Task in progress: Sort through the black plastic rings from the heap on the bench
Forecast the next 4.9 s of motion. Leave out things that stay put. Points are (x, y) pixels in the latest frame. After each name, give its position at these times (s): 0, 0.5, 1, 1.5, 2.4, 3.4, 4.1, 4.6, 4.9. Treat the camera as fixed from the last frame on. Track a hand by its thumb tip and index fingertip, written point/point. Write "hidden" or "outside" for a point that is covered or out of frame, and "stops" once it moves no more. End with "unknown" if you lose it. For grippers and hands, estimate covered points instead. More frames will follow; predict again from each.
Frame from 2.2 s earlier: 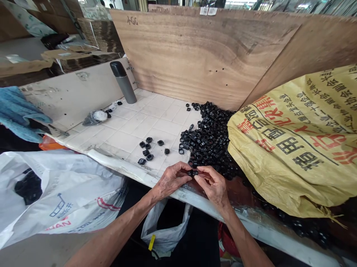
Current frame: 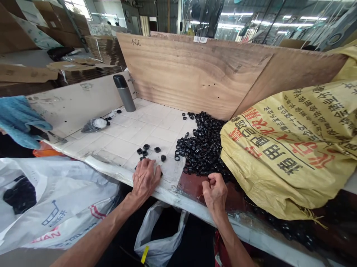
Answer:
black plastic ring: hidden (194, 173) (190, 172) (189, 176) stops
left hand: (160, 168)/(160, 166) (184, 174)/(186, 167) (182, 176)/(186, 171) (186, 181)/(189, 174) (188, 181)/(189, 174) (188, 180)/(189, 174) (188, 182)/(190, 178) (186, 186)/(185, 180) (186, 184)/(185, 177)
right hand: (206, 179)/(206, 177) (196, 176)/(196, 173) (198, 177)/(195, 170) (192, 180)/(192, 176) (193, 179)/(194, 173) (191, 180)/(191, 181) (194, 177)/(190, 181) unknown

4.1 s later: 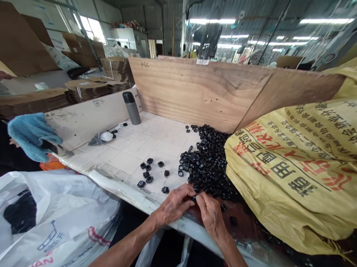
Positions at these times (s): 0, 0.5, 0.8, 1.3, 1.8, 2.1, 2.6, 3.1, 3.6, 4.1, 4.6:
black plastic ring: (195, 197) (191, 198) (192, 196) (194, 200) (192, 195) (193, 193) (190, 194) (187, 195) hidden hidden hidden
black plastic ring: hidden hidden hidden hidden hidden hidden hidden hidden (225, 208) (205, 201) (195, 188)
left hand: (193, 202)/(195, 198) (192, 207)/(190, 199) (191, 204)/(190, 196) (192, 203)/(195, 200) (191, 198)/(194, 196) (189, 196)/(193, 194) (190, 196)/(192, 194) (179, 198)/(186, 198) (191, 195)/(196, 188) (191, 197)/(194, 191) (188, 189)/(191, 183)

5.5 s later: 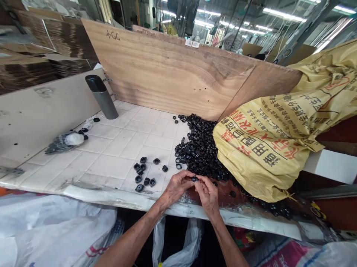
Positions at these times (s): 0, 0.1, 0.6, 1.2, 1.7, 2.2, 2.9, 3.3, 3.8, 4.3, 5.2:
black plastic ring: (194, 179) (194, 179) (194, 178) (193, 178) (194, 182) (192, 180) (186, 188) (186, 187) (182, 188) (180, 188) (158, 180)
left hand: (195, 182)/(195, 177) (194, 182)/(194, 177) (193, 181)/(193, 175) (194, 181)/(195, 176) (194, 185)/(198, 179) (194, 184)/(195, 179) (186, 190)/(185, 184) (185, 189)/(187, 184) (178, 192)/(184, 186) (176, 191)/(183, 186) (181, 175)/(184, 172)
right hand: (197, 181)/(196, 178) (196, 182)/(195, 180) (199, 181)/(197, 188) (197, 180)/(196, 180) (199, 179)/(198, 189) (197, 182)/(195, 181) (191, 191)/(188, 191) (189, 188)/(187, 186) (183, 183)/(183, 193) (182, 184)/(181, 190) (197, 180)/(193, 174)

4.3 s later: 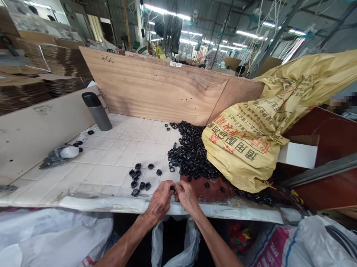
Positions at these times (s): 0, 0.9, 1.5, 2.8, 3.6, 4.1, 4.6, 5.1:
black plastic ring: (173, 188) (153, 183) (153, 183) (153, 183) (153, 183) (153, 183) (153, 183) hidden
black plastic ring: hidden (186, 177) (182, 177) (183, 179) (183, 179) (182, 177) (182, 178) (162, 175)
left hand: (170, 191)/(176, 186) (174, 176)/(177, 174) (182, 180)/(180, 176) (184, 182)/(184, 178) (182, 182)/(184, 178) (181, 180)/(182, 175) (182, 181)/(183, 177) (166, 182)/(170, 180)
right hand: (176, 184)/(175, 190) (188, 180)/(185, 174) (186, 181)/(184, 177) (186, 181)/(185, 178) (186, 180)/(183, 184) (184, 182)/(185, 186) (185, 181)/(184, 179) (191, 181)/(191, 183)

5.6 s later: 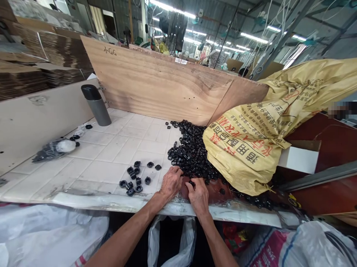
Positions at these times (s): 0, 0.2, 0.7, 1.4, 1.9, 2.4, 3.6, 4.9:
left hand: (181, 177)/(184, 176) (180, 180)/(183, 180) (180, 179)/(183, 179) (183, 186)/(186, 180) (185, 185)/(188, 179) (187, 185)/(189, 181) (186, 185)/(189, 182) (186, 184)/(186, 179)
right hand: (190, 182)/(190, 181) (187, 182)/(191, 182) (192, 182)/(192, 176) (191, 184)/(189, 179) (190, 184)/(189, 178) (190, 182)/(188, 182) (190, 181)/(189, 188) (189, 183)/(190, 190)

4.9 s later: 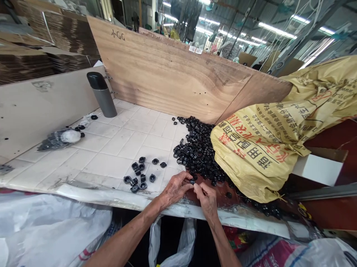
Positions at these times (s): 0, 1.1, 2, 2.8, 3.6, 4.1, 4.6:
black plastic ring: (192, 182) (170, 178) (168, 152) stops
left hand: (192, 185)/(193, 180) (172, 180)/(174, 177) (191, 186)/(195, 181) (196, 186)/(197, 182) stops
right hand: (196, 185)/(196, 192) (198, 183)/(196, 181) (198, 185)/(197, 185) (197, 183)/(197, 184) (199, 184)/(198, 179) stops

